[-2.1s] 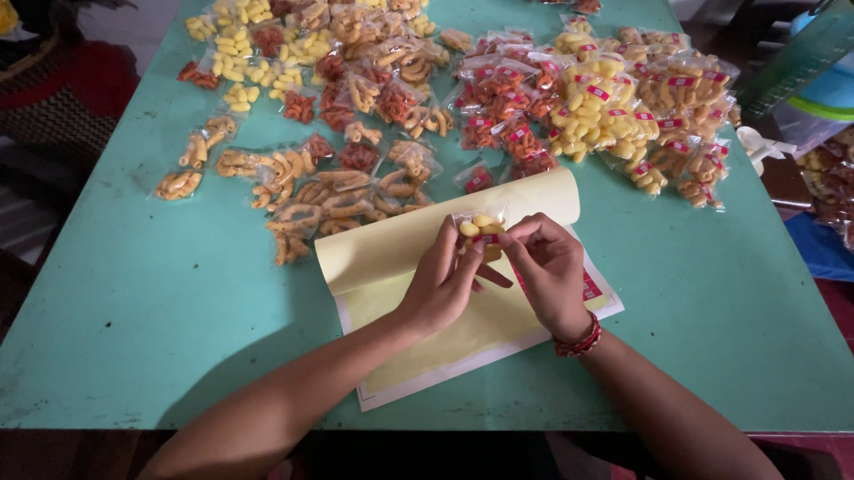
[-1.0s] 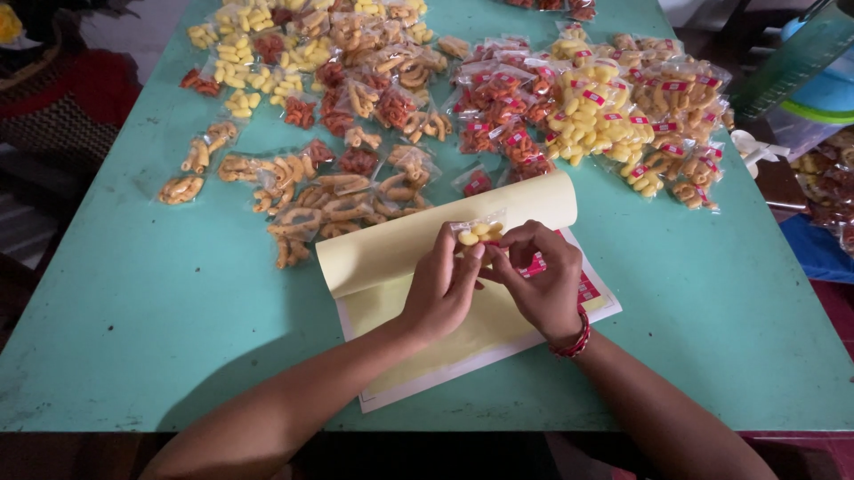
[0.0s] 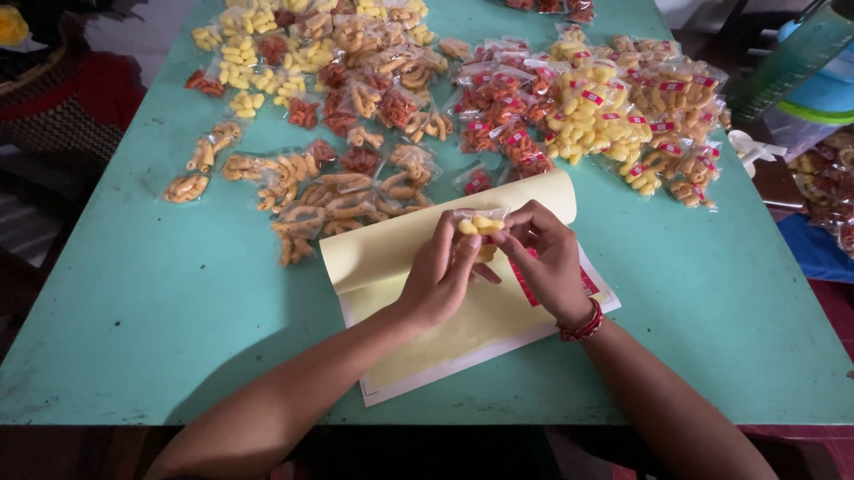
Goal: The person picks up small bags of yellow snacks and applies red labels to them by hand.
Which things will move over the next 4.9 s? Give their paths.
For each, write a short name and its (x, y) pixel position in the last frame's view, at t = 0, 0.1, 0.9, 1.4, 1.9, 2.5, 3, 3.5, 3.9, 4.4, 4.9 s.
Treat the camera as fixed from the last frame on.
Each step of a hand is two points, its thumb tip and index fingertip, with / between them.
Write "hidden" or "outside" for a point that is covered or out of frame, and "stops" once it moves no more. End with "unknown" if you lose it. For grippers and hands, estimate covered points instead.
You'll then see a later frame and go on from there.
bag of yellow snacks: (482, 232) (483, 232) (489, 243) (489, 246) (513, 228) (489, 251) (490, 257) (488, 257) (489, 254) (632, 137) (630, 86)
red label: (487, 240) (488, 239) (492, 244) (489, 246) (513, 223) (491, 250) (490, 256) (489, 256) (487, 254) (630, 140) (632, 86)
left hand: (475, 235)/(482, 226) (475, 234)/(479, 226) (484, 233)/(489, 241) (476, 234)/(491, 244) (473, 229)/(482, 240) (481, 242)/(490, 272) (477, 249)/(490, 282) (473, 247)/(489, 282) (469, 241)/(486, 281) (517, 323)/(521, 288) (517, 329)/(522, 286)
right hand: (490, 232)/(499, 229) (494, 229)/(499, 230) (500, 234)/(488, 261) (502, 236)/(487, 261) (534, 217)/(511, 234) (502, 244)/(478, 273) (508, 249)/(476, 273) (508, 250)/(476, 273) (503, 251)/(474, 277) (649, 149)/(633, 164) (648, 76)/(646, 111)

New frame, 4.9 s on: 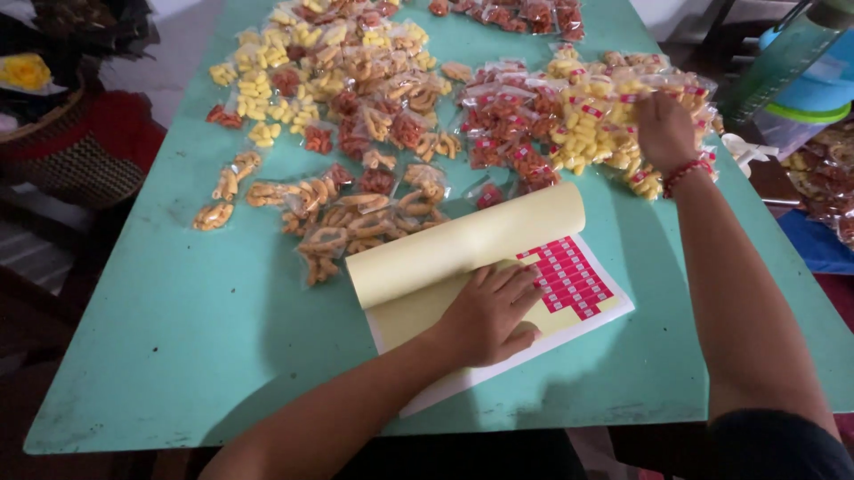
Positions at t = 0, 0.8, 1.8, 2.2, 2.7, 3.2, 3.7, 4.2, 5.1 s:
bag of yellow snacks: (627, 99) (610, 110) stops
left hand: (540, 333)/(542, 291) (531, 296)/(550, 290) (415, 182)/(415, 161) (449, 213)/(448, 274) (507, 299)/(477, 290) (506, 269)/(512, 267) (513, 278)/(519, 276) (516, 275)/(520, 276) (530, 319)/(527, 303)
right hand: (643, 89)/(643, 121) (616, 119)/(630, 103) (610, 204)/(605, 203) (618, 203)/(609, 239) (558, 314)/(557, 311) (563, 261)/(550, 258) (564, 263)/(560, 266) (556, 311)/(554, 301) (561, 312)/(559, 304)

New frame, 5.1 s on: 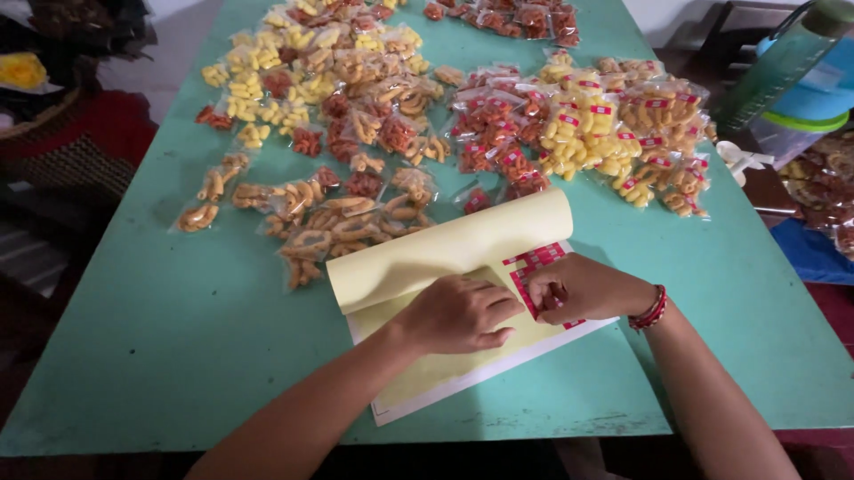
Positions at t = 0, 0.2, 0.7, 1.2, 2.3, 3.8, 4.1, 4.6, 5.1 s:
red label: hidden hidden hidden hidden (538, 305) (530, 287) (496, 275) (518, 263) hidden
left hand: (512, 328)/(509, 312) (511, 336)/(515, 316) (509, 338)/(515, 315) (508, 339)/(515, 314) (510, 339)/(516, 314) (520, 318)/(507, 290) (509, 287)/(492, 267) (504, 278)/(504, 271) (517, 295)/(523, 285)
right hand: (544, 321)/(543, 313) (542, 320)/(540, 311) (545, 319)/(538, 311) (542, 315)/(532, 309) (548, 305)/(538, 308) (543, 283)/(532, 284) (503, 279)/(504, 277) (535, 253)/(522, 259) (521, 288)/(504, 289)

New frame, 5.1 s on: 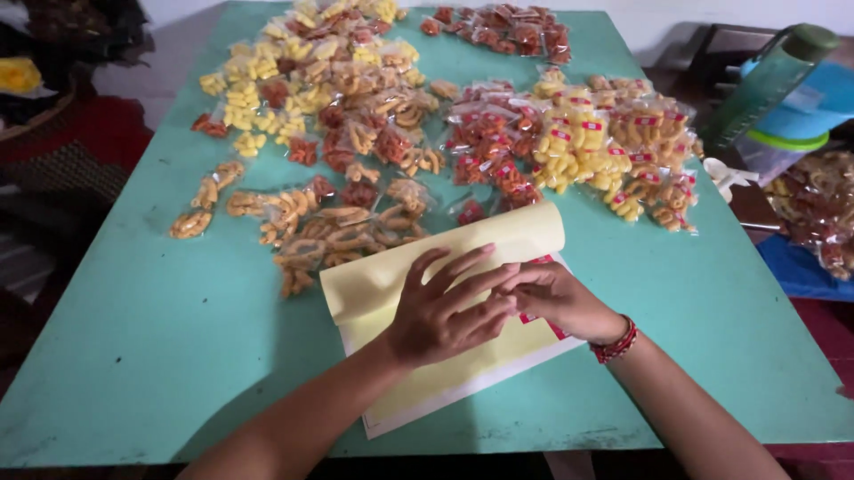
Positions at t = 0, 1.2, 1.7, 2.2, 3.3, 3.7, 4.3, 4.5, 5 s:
bag of curled orange snacks: (343, 216) hidden (348, 216) (354, 184) (429, 254) (430, 250) (473, 276) (479, 275) (481, 272)
red label: hidden (510, 263) (511, 265) (511, 263) (515, 267) (516, 269) (516, 286) (508, 289) (503, 277)
left hand: (509, 306)/(515, 297) (377, 201)/(362, 181) (367, 225)/(346, 211) (359, 184)/(353, 192) (446, 244)/(434, 221) (470, 266)/(421, 231) (459, 259)/(473, 255) (468, 273)/(476, 256) (488, 284)/(489, 251)
right hand: (513, 299)/(497, 300) (526, 262)/(523, 261) (524, 264)/(524, 263) (527, 262)/(523, 262) (528, 266)/(527, 268) (528, 266)/(529, 267) (528, 283)/(529, 282) (519, 284)/(521, 284) (518, 277)/(518, 277)

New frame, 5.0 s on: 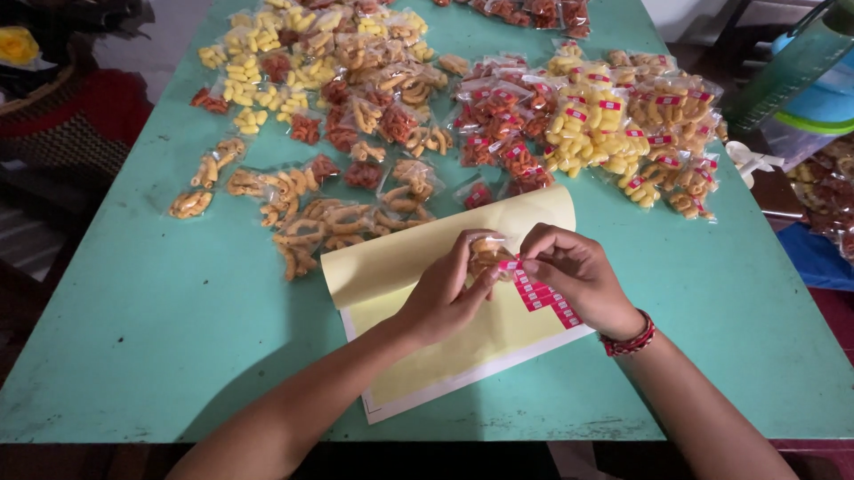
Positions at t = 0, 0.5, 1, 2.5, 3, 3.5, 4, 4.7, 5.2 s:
left hand: (494, 272)/(498, 238) (503, 289)/(500, 249) (497, 287)/(495, 245) (496, 282)/(497, 252) (491, 279)/(492, 251) stops
right hand: (526, 266)/(526, 266) (517, 270)/(517, 267) (515, 272)/(519, 274) (516, 274)/(522, 281) (515, 275)/(524, 281) (513, 275)/(522, 280) (514, 275)/(523, 281) (507, 277)/(515, 284) (502, 279)/(512, 283)

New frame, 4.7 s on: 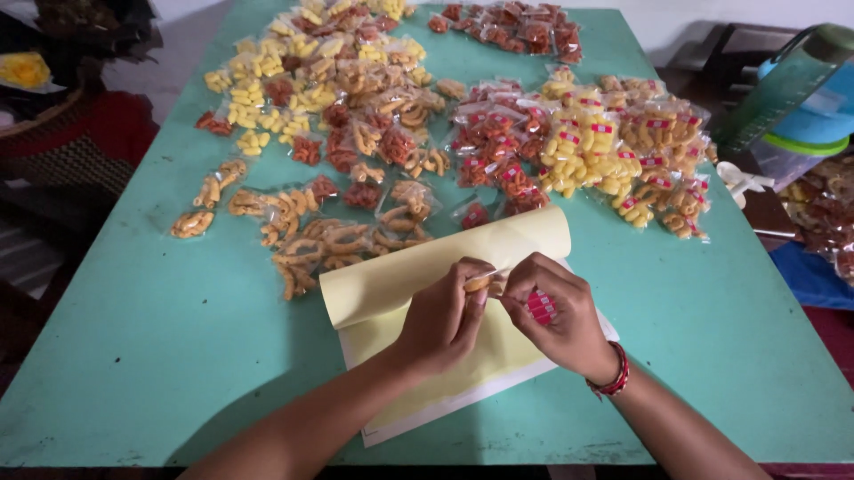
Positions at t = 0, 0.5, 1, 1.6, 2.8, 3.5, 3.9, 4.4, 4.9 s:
bag of curled orange snacks: (486, 284) (486, 286) (488, 286) (488, 290) (488, 295) (492, 296) (493, 300) (493, 304) (482, 304)
left hand: (481, 293)/(484, 276) (485, 293)/(484, 275) (487, 295)/(487, 272) (480, 308)/(490, 278) (490, 305)/(494, 280) (493, 308)/(498, 281) (490, 312)/(499, 287) (496, 316)/(499, 292) (491, 310)/(492, 292)
right hand: (501, 297)/(509, 304) (496, 299)/(506, 303) (495, 299)/(509, 303) (499, 300)/(512, 302) (499, 299)/(512, 301) (502, 299)/(512, 302) (499, 306)/(507, 282) (502, 311)/(506, 297) (497, 312)/(504, 305)

